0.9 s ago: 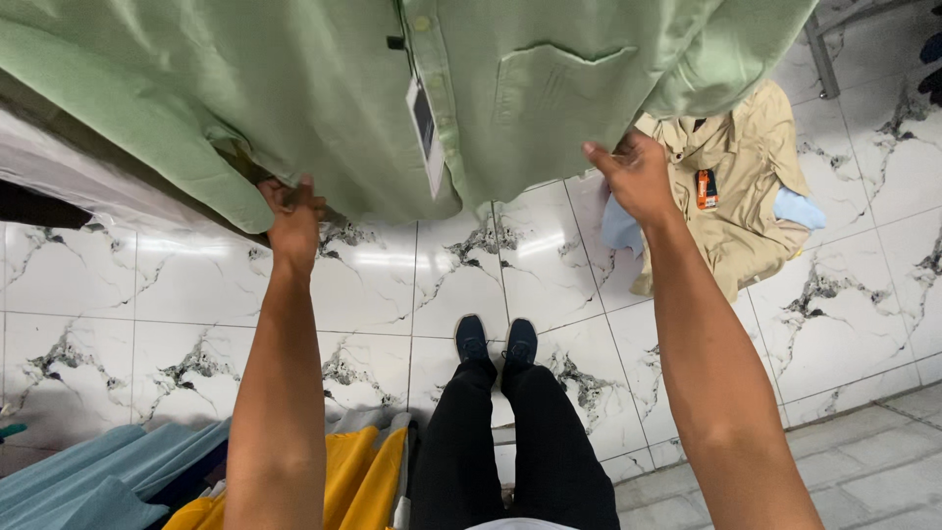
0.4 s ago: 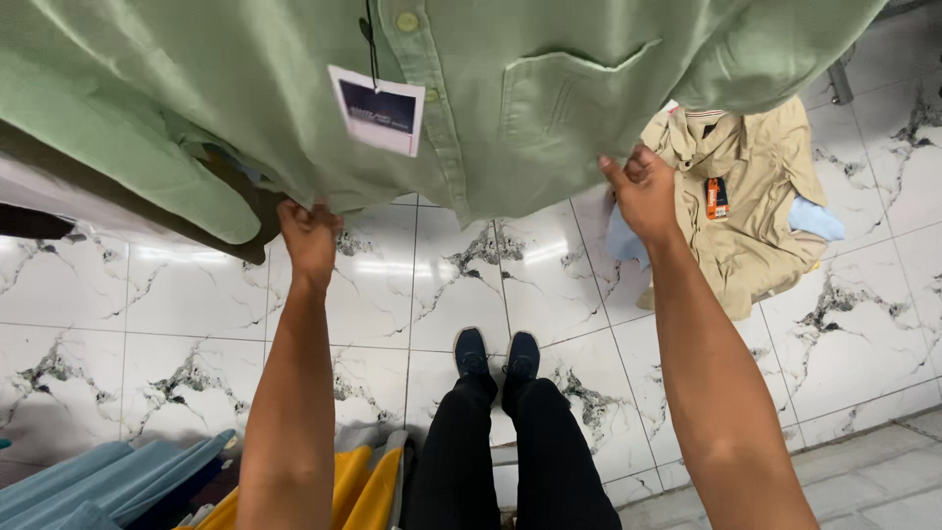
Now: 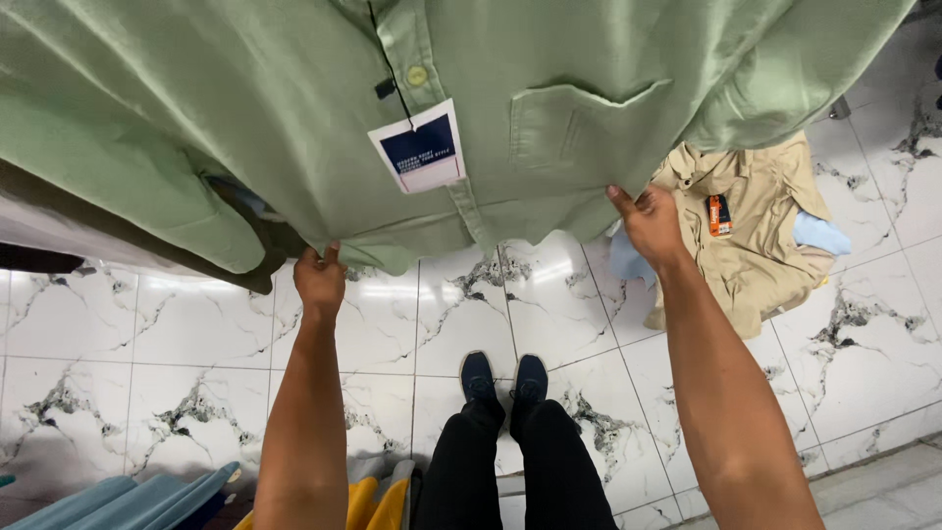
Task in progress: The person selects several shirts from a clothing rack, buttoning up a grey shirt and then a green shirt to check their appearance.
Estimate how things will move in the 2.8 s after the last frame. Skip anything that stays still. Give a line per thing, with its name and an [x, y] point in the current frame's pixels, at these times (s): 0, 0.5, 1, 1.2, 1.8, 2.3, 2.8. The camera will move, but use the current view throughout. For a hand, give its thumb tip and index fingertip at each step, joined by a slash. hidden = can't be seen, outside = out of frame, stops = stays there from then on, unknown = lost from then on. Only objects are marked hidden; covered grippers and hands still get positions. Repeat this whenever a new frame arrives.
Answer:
light green button-up shirt: [453, 162] [450, 211] [383, 108] [383, 108] [261, 37] [239, 71] [376, 91]
left hand: [334, 245]/[337, 254] [343, 279]/[336, 283] [363, 260]/[365, 252] [173, 163]/[173, 135] unknown
right hand: [606, 193]/[606, 183] [592, 224]/[599, 225] [755, 168]/[795, 134] outside unknown

